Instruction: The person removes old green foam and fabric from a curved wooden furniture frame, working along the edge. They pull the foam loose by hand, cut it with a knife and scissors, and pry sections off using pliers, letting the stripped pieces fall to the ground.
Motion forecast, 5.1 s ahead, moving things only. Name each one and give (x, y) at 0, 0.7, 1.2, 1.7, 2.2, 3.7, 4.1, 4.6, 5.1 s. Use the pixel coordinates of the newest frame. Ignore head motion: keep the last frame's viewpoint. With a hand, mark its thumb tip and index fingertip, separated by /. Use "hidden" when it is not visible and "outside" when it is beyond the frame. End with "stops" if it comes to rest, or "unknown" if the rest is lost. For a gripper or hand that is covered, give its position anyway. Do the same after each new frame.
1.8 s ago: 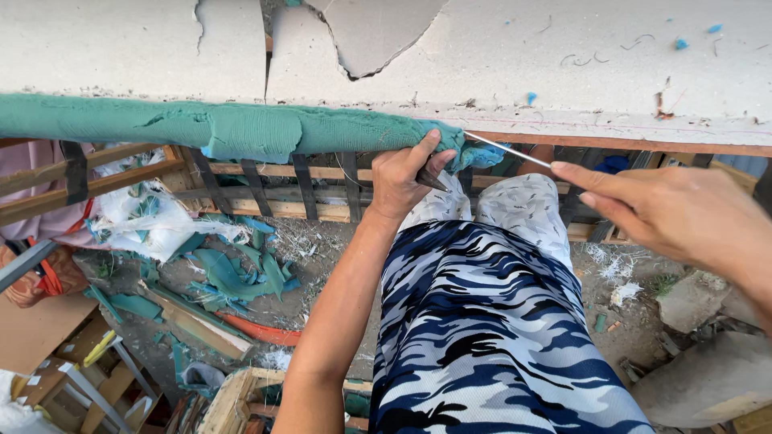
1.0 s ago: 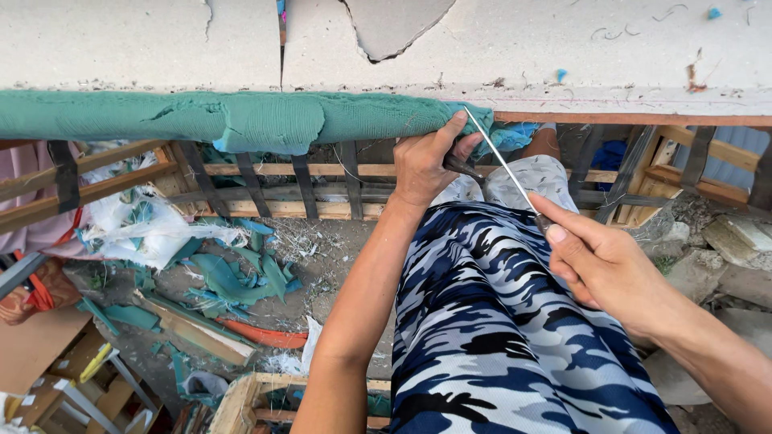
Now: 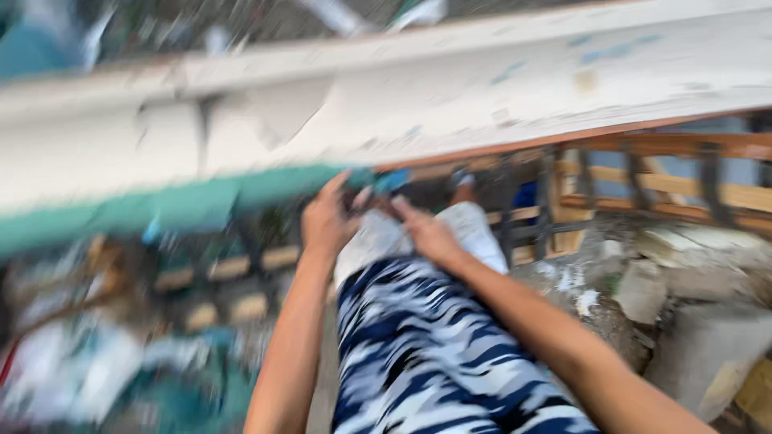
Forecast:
long screwdriver with grey handle: (420, 202) (422, 193) (414, 187) (388, 190) (376, 152) (297, 172) (298, 176) (452, 192) (407, 191)
needle-nose pliers: (364, 196) (341, 182) (351, 168) (337, 181) (332, 180) (293, 185) (305, 193) (450, 195) (422, 195)
green foam and fabric strip: (193, 205) (186, 201) (182, 199) (183, 199) (181, 199) (251, 175) (251, 175) (251, 175) (173, 211)
left hand: (368, 193)/(343, 166) (366, 178)/(343, 159) (361, 168)/(350, 161) (352, 177)/(344, 166) (350, 174)/(336, 168) (292, 152)/(307, 130) (276, 149)/(299, 142) (313, 163)/(320, 134) (356, 193)/(363, 177)
right hand: (397, 219)/(383, 194) (439, 218)/(435, 194) (443, 214)/(433, 186) (405, 209)/(397, 186) (374, 192)/(365, 198) (327, 231)/(327, 166) (342, 235)/(334, 182) (444, 216)/(442, 192) (438, 227)/(417, 216)

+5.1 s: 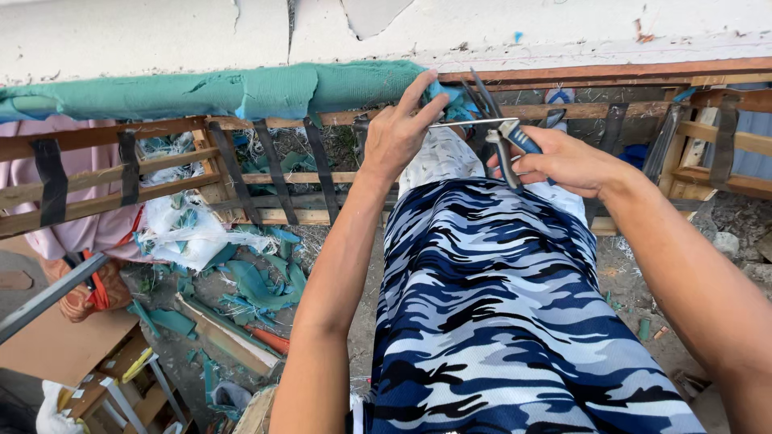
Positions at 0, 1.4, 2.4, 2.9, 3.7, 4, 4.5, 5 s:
long screwdriver with grey handle: (489, 121) (427, 93) (385, 75) (408, 69) (403, 71) (370, 54) (389, 63) (447, 59)
needle-nose pliers: (504, 127) (441, 104) (432, 76) (459, 70) (448, 72) (455, 77) (468, 84) (505, 81)
left hand: (433, 113)/(444, 96) (401, 96)/(409, 83) (417, 81)/(392, 83) (433, 82)/(396, 79) (420, 81)/(393, 74) (407, 72)/(386, 66) (412, 43)/(399, 39) (436, 60)/(438, 55)
right hand: (514, 165)/(494, 150) (425, 117)/(439, 104) (428, 100)/(436, 82) (448, 94)/(455, 80) (444, 106)/(444, 75) (446, 112)/(444, 89) (452, 136)/(461, 101) (485, 127)/(491, 104)

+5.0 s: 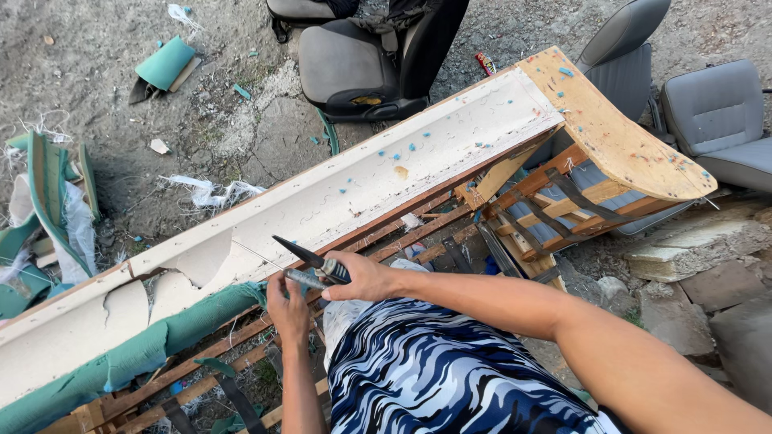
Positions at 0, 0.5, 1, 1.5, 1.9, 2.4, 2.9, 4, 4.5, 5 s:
long screwdriver with grey handle: (287, 271) (322, 275) (350, 253) (355, 268) (332, 281) (343, 270) (327, 290) (354, 275) (346, 291) (370, 294)
needle-nose pliers: (326, 265) (347, 262) (393, 215) (391, 231) (365, 243) (387, 230) (376, 266) (243, 330) (297, 325) (303, 329)
green foam and fabric strip: (139, 353) (138, 356) (218, 314) (219, 315) (215, 316) (204, 322) (160, 350) (160, 350) (157, 363) (161, 369)
left hand: (286, 275)/(289, 271) (291, 302)/(281, 292) (293, 279)/(282, 270) (294, 285)/(280, 279) (276, 287)/(271, 280) (287, 288)/(274, 280) (291, 281)/(307, 268) (259, 309)/(246, 297) (297, 315)/(292, 297) (301, 322)/(301, 297)
right hand: (327, 299)/(329, 282) (348, 289)/(340, 270) (397, 250)/(389, 238) (398, 265)/(391, 251) (373, 277)/(367, 262) (387, 266)/(379, 253) (373, 294)/(368, 280) (379, 291)/(370, 269) (379, 303)/(363, 288) (401, 302)/(388, 290)

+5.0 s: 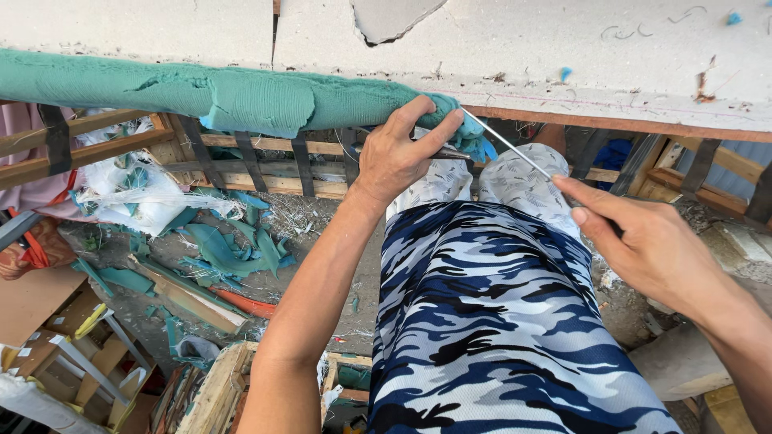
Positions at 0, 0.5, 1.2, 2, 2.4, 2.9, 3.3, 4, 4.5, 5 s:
long screwdriver with grey handle: (540, 170) (502, 167) (504, 174) (484, 134) (518, 150) (505, 171) (501, 160) (512, 157) (519, 162) (476, 150)
needle-nose pliers: (434, 151) (437, 153) (428, 147) (424, 145) (415, 141) (428, 139) (436, 139) (442, 135) (450, 144) (444, 132)
green foam and fabric strip: (258, 101) (256, 103) (254, 100) (255, 99) (255, 95) (261, 94) (258, 91) (267, 91) (277, 98) (265, 88)
left hand: (431, 133)/(462, 115) (427, 137)/(468, 118) (424, 132)/(450, 119) (430, 130)/(454, 113) (437, 128)/(444, 103) (440, 125)/(445, 107) (436, 122)/(447, 103) (448, 119)/(446, 101) (453, 127)/(454, 108) (452, 114)/(453, 96)
right hand: (577, 220)/(564, 181) (514, 199)/(508, 169) (531, 226)/(523, 190) (489, 157)/(482, 119) (530, 197)/(526, 155) (533, 225)/(522, 181) (526, 215)/(515, 168) (546, 213)/(535, 166) (546, 204)/(536, 171) (469, 176)/(472, 130)

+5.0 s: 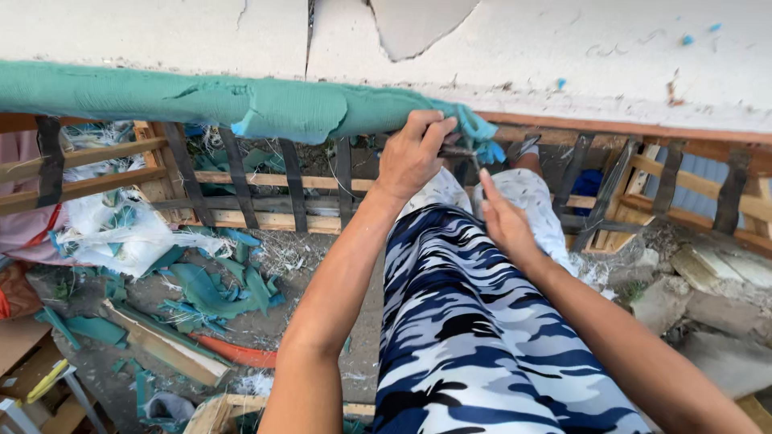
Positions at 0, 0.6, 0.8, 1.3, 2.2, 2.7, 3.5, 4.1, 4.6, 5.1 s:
long screwdriver with grey handle: (476, 166) (503, 167) (501, 165) (509, 165) (498, 163) (503, 178) (472, 160) (528, 151) (522, 155) (494, 205)
needle-nose pliers: (446, 151) (421, 144) (420, 149) (437, 154) (433, 153) (435, 159) (416, 141) (408, 138) (407, 146) (416, 151)
green foam and fabric strip: (283, 110) (287, 110) (292, 112) (294, 117) (297, 113) (302, 115) (285, 106) (279, 108) stops
left hand: (452, 135)/(454, 118) (413, 131)/(435, 104) (425, 137)/(436, 112) (426, 139)/(441, 116) (428, 136)/(439, 120) (426, 141)/(440, 126) (426, 141)/(423, 94) (418, 133)/(434, 102) (419, 141)/(446, 117) (423, 145)/(443, 122)
right hand: (471, 190)/(472, 148) (533, 221)/(519, 178) (536, 215)/(519, 173) (540, 206)/(526, 168) (528, 209)/(515, 170) (522, 203)/(512, 178) (466, 163)/(463, 141) (548, 189)/(545, 156) (534, 183)/(522, 150) (489, 191)/(455, 182)

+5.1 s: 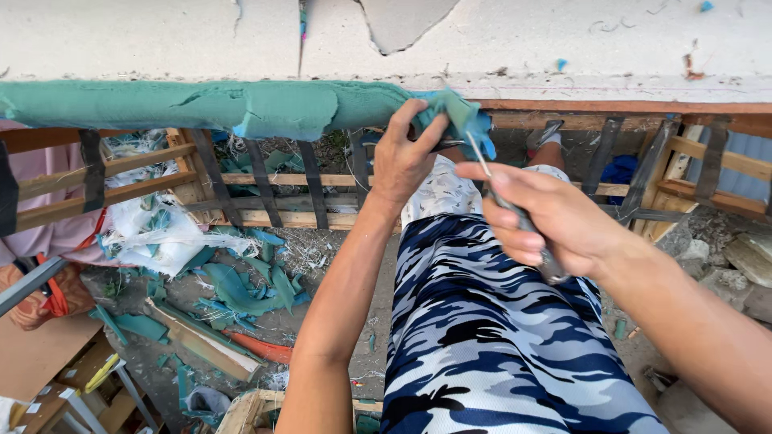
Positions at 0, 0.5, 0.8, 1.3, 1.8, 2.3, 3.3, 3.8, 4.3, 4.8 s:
long screwdriver with grey handle: (501, 195) (508, 149) (547, 149) (495, 166) (494, 166) (492, 169) (485, 165) (488, 159) (495, 158) (461, 152)
left hand: (431, 138)/(448, 113) (468, 158)/(456, 96) (445, 148)/(454, 123) (431, 152)/(442, 133) (436, 152)/(445, 133) (437, 153)/(446, 134) (435, 151)/(444, 129) (432, 143)/(427, 109) (431, 137)/(426, 119) (442, 129)/(435, 110)
right hand: (493, 181)/(461, 174) (503, 184)/(495, 140) (548, 187)/(551, 141) (520, 214)/(509, 171) (513, 210)/(504, 168) (511, 214)/(502, 173) (504, 211)/(494, 168) (513, 202)/(498, 158) (517, 189)/(498, 155) (463, 185)/(464, 141)

